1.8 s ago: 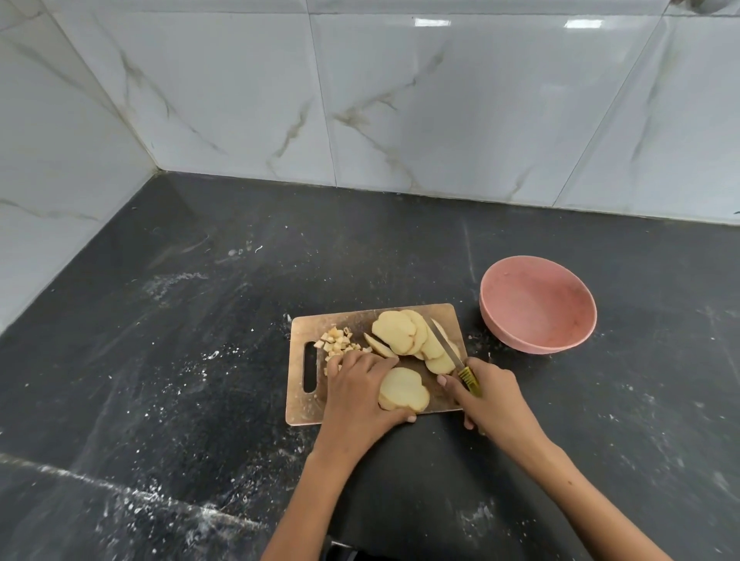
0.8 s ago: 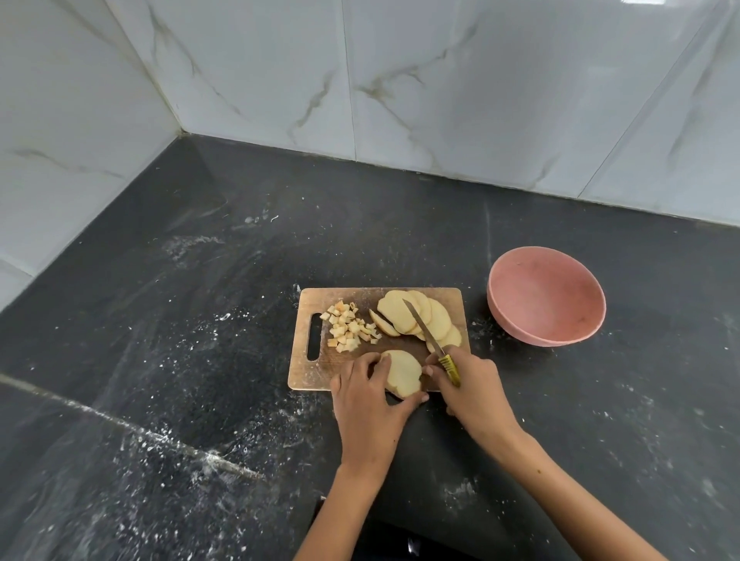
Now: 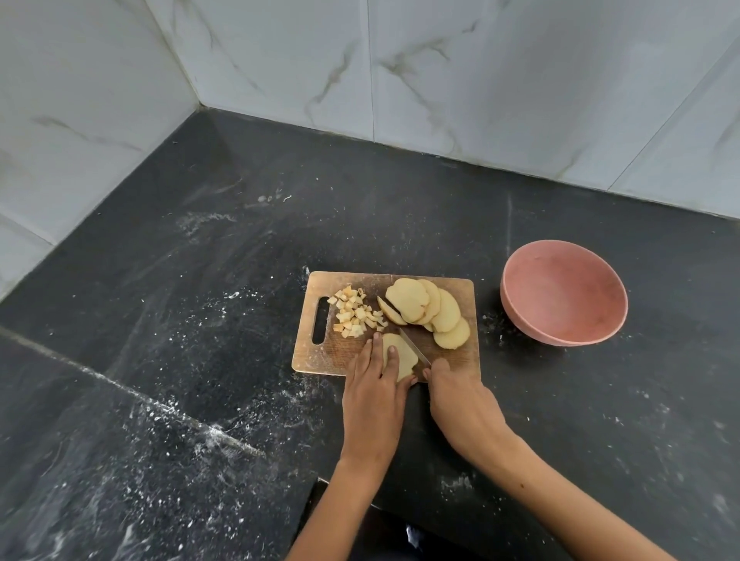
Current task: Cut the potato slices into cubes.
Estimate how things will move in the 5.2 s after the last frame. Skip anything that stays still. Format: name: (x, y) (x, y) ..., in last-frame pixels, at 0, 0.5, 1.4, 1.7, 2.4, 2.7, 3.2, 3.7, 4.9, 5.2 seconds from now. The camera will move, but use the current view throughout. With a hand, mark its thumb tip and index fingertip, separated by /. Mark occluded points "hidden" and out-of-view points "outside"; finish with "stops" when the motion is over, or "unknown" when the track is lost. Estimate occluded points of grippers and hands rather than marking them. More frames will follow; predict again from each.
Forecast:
yellow-handled knife: (422, 357) (446, 387) (430, 375) (452, 395) (407, 349) (438, 390) (422, 362) (403, 352) (407, 358) (398, 354)
right hand: (425, 368)/(433, 379) (453, 406)/(465, 423) (445, 402)/(443, 398) (456, 409)/(463, 429) (416, 369)/(419, 374) (448, 413)/(452, 415) (425, 370)/(434, 384) (410, 364)/(416, 366) (412, 366)/(423, 375) (410, 369)/(413, 368)

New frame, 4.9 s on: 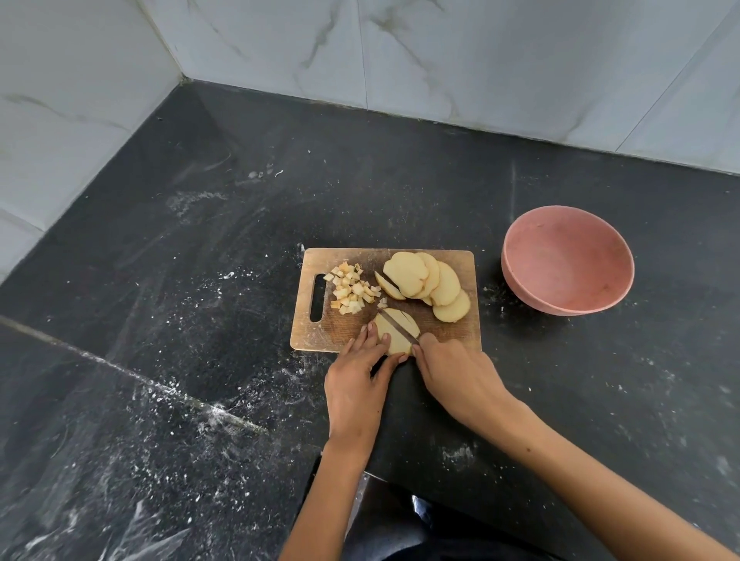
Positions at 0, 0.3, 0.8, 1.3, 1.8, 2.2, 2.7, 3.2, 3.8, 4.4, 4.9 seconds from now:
yellow-handled knife: (406, 333) (398, 329) (441, 367) (443, 373) (444, 373) (442, 374) (444, 373) (398, 333) (436, 374) (409, 343) (392, 332)
right hand: (412, 341)/(423, 350) (410, 343)/(413, 343) (441, 380)/(455, 391) (447, 382)/(458, 404) (447, 382)/(458, 408) (446, 387)/(462, 398) (451, 385)/(465, 392) (412, 344)/(414, 349) (464, 406)/(456, 393) (413, 352)/(427, 364) (401, 341)/(410, 347)

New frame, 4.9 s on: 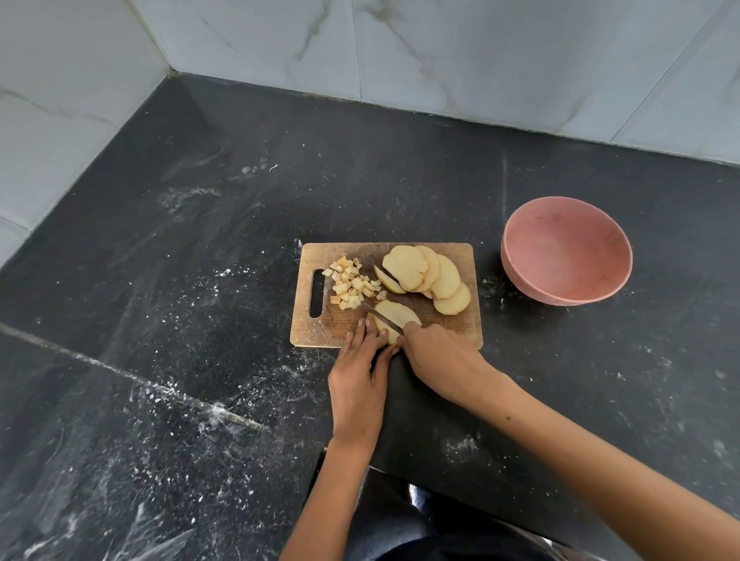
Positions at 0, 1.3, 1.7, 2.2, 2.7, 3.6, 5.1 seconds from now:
yellow-handled knife: (393, 326) (400, 327) (394, 331) (397, 335) (399, 332) (407, 341) (455, 348)
left hand: (388, 351)/(386, 334) (388, 346)/(384, 332) (382, 349)/(381, 333) (381, 342)/(384, 334) (390, 333)/(385, 330) stops
right hand: (403, 335)/(411, 341) (406, 336)/(417, 346) (407, 344)/(411, 345) (416, 353)/(414, 346) (413, 348)/(415, 345) (436, 362)/(429, 355) (463, 363)/(478, 382)

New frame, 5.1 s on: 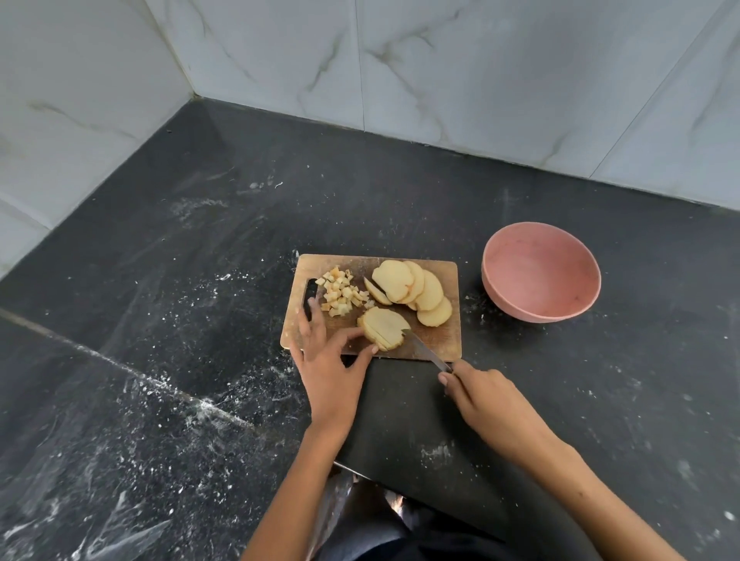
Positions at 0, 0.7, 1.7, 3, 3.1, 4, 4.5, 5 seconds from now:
yellow-handled knife: (434, 356) (447, 343) (412, 335) (404, 334) (402, 331) (412, 338) (398, 336) (413, 367)
left hand: (374, 342)/(366, 329) (385, 346)/(399, 329) (393, 342)/(397, 326) (387, 349)/(390, 333) (387, 348)/(391, 333) (389, 349)/(386, 329) (384, 349)/(387, 334) (386, 349)/(388, 337)
right hand: (440, 371)/(453, 389) (450, 356)/(453, 378) (414, 353)/(415, 361) (407, 355)/(411, 364) (409, 355)/(409, 359) (413, 349)/(422, 365) (401, 345)/(410, 353) (415, 380)/(426, 391)

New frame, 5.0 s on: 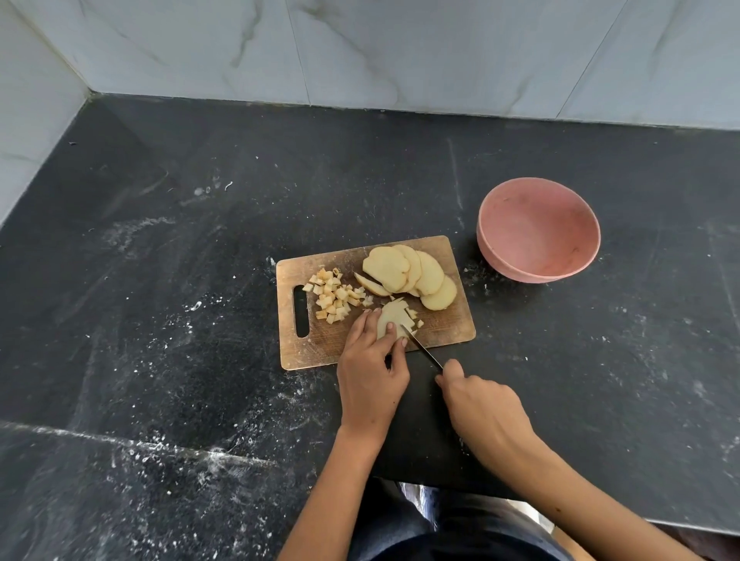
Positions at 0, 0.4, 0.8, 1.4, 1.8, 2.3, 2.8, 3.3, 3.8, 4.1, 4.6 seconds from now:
yellow-handled knife: (430, 356) (444, 366) (426, 341) (402, 330) (435, 369) (419, 345) (393, 330) (429, 370) (417, 349) (399, 340) (409, 352)
left hand: (398, 344)/(397, 330) (398, 345)/(396, 330) (396, 347)/(388, 328) (391, 349)/(387, 333) (394, 347)/(388, 334) (388, 351)/(382, 336) (387, 350)/(385, 338) (389, 350)/(387, 342) (384, 353)/(385, 339) stops
right hand: (436, 370)/(448, 377) (447, 380)/(466, 391) (433, 354)/(445, 362) (414, 348)/(418, 345) (444, 389)/(458, 397) (425, 359)/(440, 369) (405, 346)/(411, 345) (441, 393)/(453, 398) (422, 365)/(439, 378) (400, 351)/(417, 362) (421, 369)/(428, 373)

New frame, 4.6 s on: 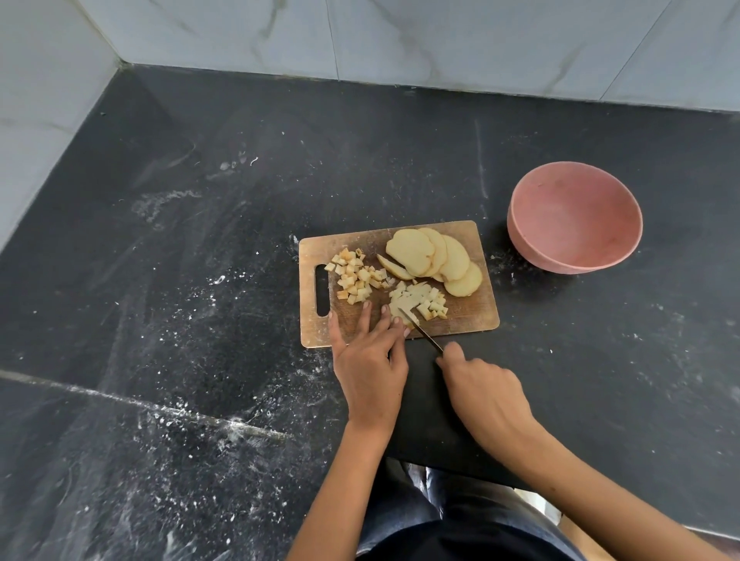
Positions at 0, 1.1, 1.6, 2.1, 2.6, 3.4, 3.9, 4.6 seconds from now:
yellow-handled knife: (429, 338) (418, 328) (424, 342) (439, 352) (439, 328) (413, 326) (411, 329) (436, 344)
left hand: (402, 333)/(405, 325) (402, 333)/(400, 328) (398, 332)/(399, 334) (397, 331)/(397, 338) (398, 331)/(389, 327) (392, 322)/(388, 318) (389, 323)/(384, 323) (385, 317)/(379, 320)
right hand: (441, 355)/(447, 360) (422, 340)/(435, 348) (441, 364)/(442, 361) (453, 370)/(459, 373) (440, 332)/(457, 342) (418, 337)/(430, 349) (423, 349)/(431, 354) (443, 357)/(461, 367)

